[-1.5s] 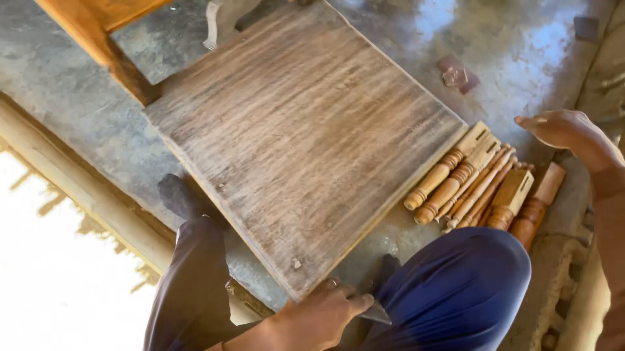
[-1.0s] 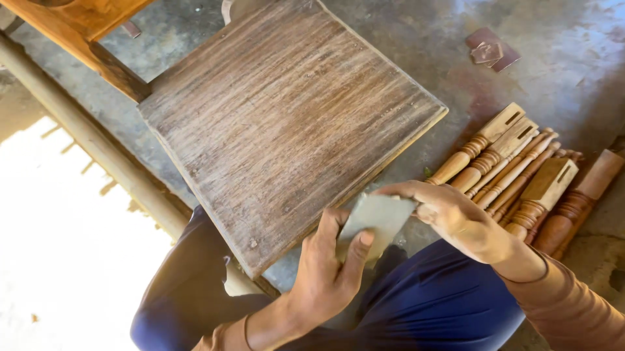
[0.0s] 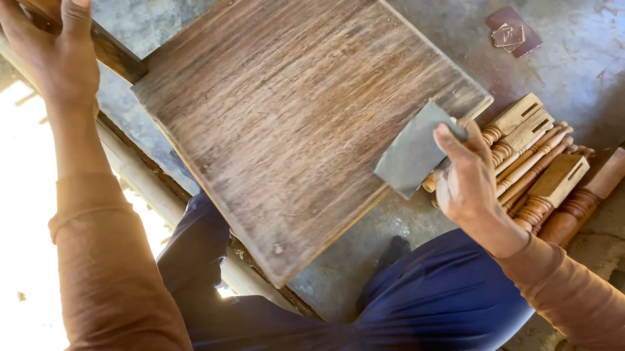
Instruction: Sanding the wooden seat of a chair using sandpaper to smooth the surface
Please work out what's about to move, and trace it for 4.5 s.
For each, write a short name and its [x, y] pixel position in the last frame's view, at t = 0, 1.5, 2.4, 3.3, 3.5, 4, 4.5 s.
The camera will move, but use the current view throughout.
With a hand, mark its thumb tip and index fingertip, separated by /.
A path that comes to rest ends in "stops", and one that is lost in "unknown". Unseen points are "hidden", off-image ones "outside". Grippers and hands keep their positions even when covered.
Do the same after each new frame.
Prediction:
wooden chair: [303, 119] [302, 87] [296, 91] [294, 83] [303, 84] [301, 87] [298, 90]
grey sandpaper sheet: [418, 150] [357, 143] [359, 145] [360, 163] [316, 173] [277, 188] [261, 188]
left hand: outside [130, 119]/[116, 154] [119, 125]/[103, 127] [127, 125]/[99, 124] [135, 123]/[120, 149] [130, 125]/[109, 159] [124, 132]/[110, 158]
right hand: [443, 132]/[453, 148] [352, 162]/[316, 152] [349, 166]/[334, 138] [341, 183]/[334, 149] [323, 191]/[276, 157] [266, 211]/[251, 181] [246, 215]/[232, 181]

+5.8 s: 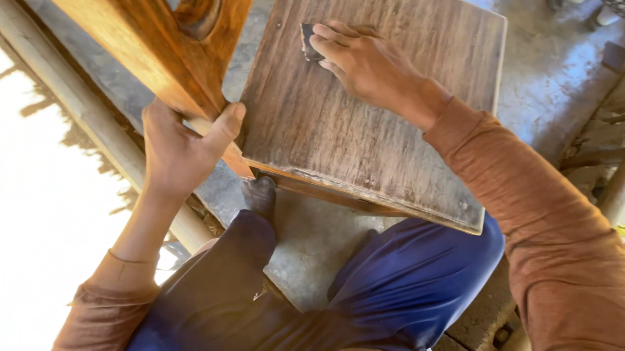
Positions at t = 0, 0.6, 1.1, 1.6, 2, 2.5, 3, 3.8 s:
grey sandpaper sheet: [327, 43] [329, 41] [311, 163] [334, 165] [338, 160] [310, 160] [297, 163] [349, 154]
left hand: [241, 107]/[212, 135] [245, 111]/[220, 121] [240, 113]/[216, 126] [238, 111]/[211, 113] [239, 114]/[211, 115] [239, 113]/[211, 110] stops
right hand: [326, 63]/[314, 40] [332, 64]/[314, 38] [311, 191]/[295, 156] [337, 183]/[310, 154] [336, 188]/[315, 156] [304, 184]/[280, 150] [291, 177]/[266, 147] [328, 182]/[325, 140]

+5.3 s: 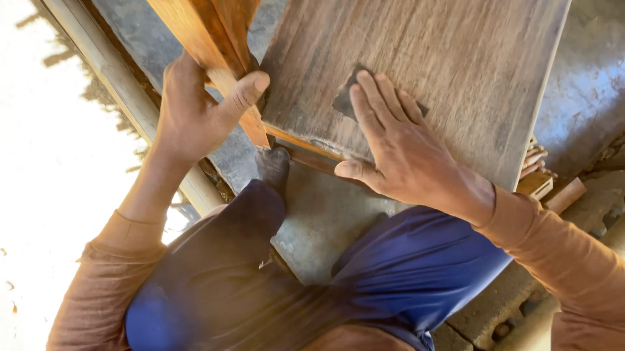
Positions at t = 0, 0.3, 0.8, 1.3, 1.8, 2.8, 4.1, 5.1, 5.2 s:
wooden chair: [410, 59] [413, 58] [411, 68] [413, 73] [420, 63] [403, 33] [410, 31] [419, 41] [420, 42]
grey sandpaper sheet: [376, 100] [393, 105] [416, 126] [425, 165] [357, 122] [341, 62] outside outside outside
left hand: [267, 83]/[239, 74] [267, 81]/[243, 71] [267, 80]/[242, 72] [261, 84]/[235, 65] [263, 89]/[239, 80] [262, 78]/[246, 79] [249, 83]/[248, 66] [245, 91]/[247, 77] [248, 89]/[243, 73]
right hand: [340, 165]/[358, 87] [359, 169]/[377, 91] [377, 190]/[398, 110] [391, 244]/[405, 154] [317, 202]/[323, 106] [306, 150]/[305, 48] outside [394, 7]/outside outside

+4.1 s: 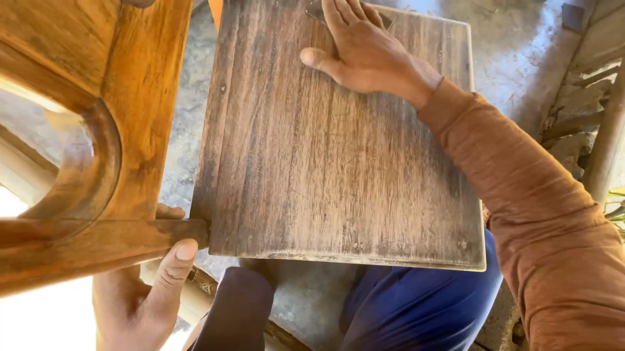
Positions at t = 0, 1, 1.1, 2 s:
wooden chair: [337, 137] [349, 141] [350, 142] [351, 150]
grey sandpaper sheet: [347, 14] [357, 60] [358, 26] [355, 138]
right hand: [307, 53]/outside [315, 106]/[330, 64] [316, 61]/[337, 7] [331, 211]/[320, 119]

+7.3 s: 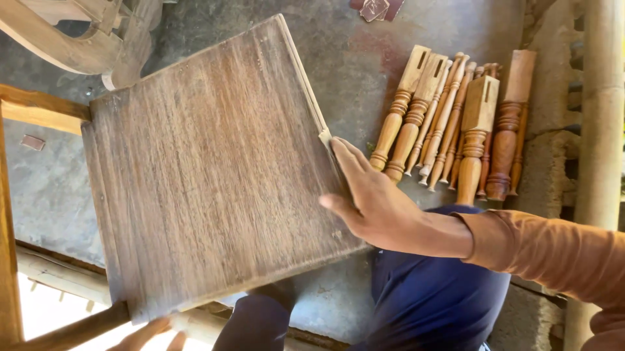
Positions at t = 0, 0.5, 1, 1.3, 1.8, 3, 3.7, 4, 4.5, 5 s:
wooden chair: [215, 171] [215, 171] [215, 171] [215, 171] [195, 177] [201, 174] [200, 168] [192, 176] [195, 174] [197, 183]
grey sandpaper sheet: [334, 161] [359, 180] [343, 168] [342, 163] [348, 182] [344, 184] [309, 84] [296, 48] hidden hidden
left hand: [203, 346]/[182, 328] [341, 277]/[327, 225] [356, 244]/[358, 205] [300, 266]/[302, 220] [281, 264]/[276, 216] [281, 260]/[274, 209] [280, 258]/[276, 209] [278, 255]/[276, 215] [280, 253]/[277, 211] [287, 259]/[280, 219]
right hand: [325, 199]/[335, 142] [369, 184]/[356, 156] [354, 178]/[341, 156] [347, 177]/[345, 145] [343, 163]/[336, 142] [344, 195]/[338, 166] [340, 197]/[342, 160] [300, 61]/[301, 37] [313, 99]/[325, 69] [292, 44]/[290, 38]

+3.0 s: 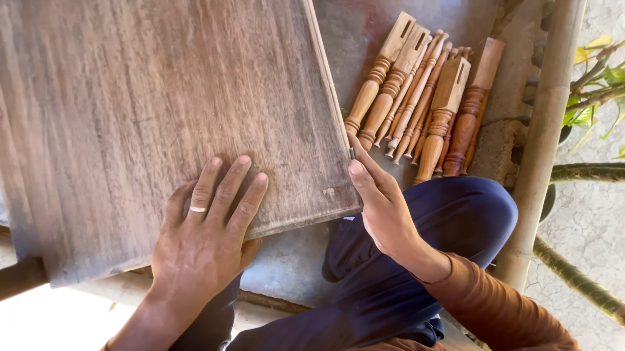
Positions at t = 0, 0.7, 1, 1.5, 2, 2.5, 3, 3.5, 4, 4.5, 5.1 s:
wooden chair: [171, 107] [170, 98] [157, 106] [162, 105] [163, 120] [154, 117] [135, 96] [126, 105] [115, 112] [146, 99] [170, 141]
grey sandpaper sheet: [352, 156] [321, 26] outside hidden hidden hidden hidden hidden hidden hidden [457, 163]
left hand: [256, 239]/[260, 176] [255, 237]/[263, 175] [256, 233]/[265, 182] [258, 231]/[266, 178] [267, 239]/[270, 188] [267, 240]/[268, 189] [263, 228]/[269, 179] [259, 220]/[263, 173] [253, 211]/[256, 167] [275, 227]/[270, 174] [393, 266]/[383, 183]
right hand: [353, 169]/[345, 134] [348, 171]/[354, 127] outside [325, 45]/[342, 12] outside outside [353, 128]/[334, 93] [319, 4]/outside [330, 45]/[326, 33] unknown

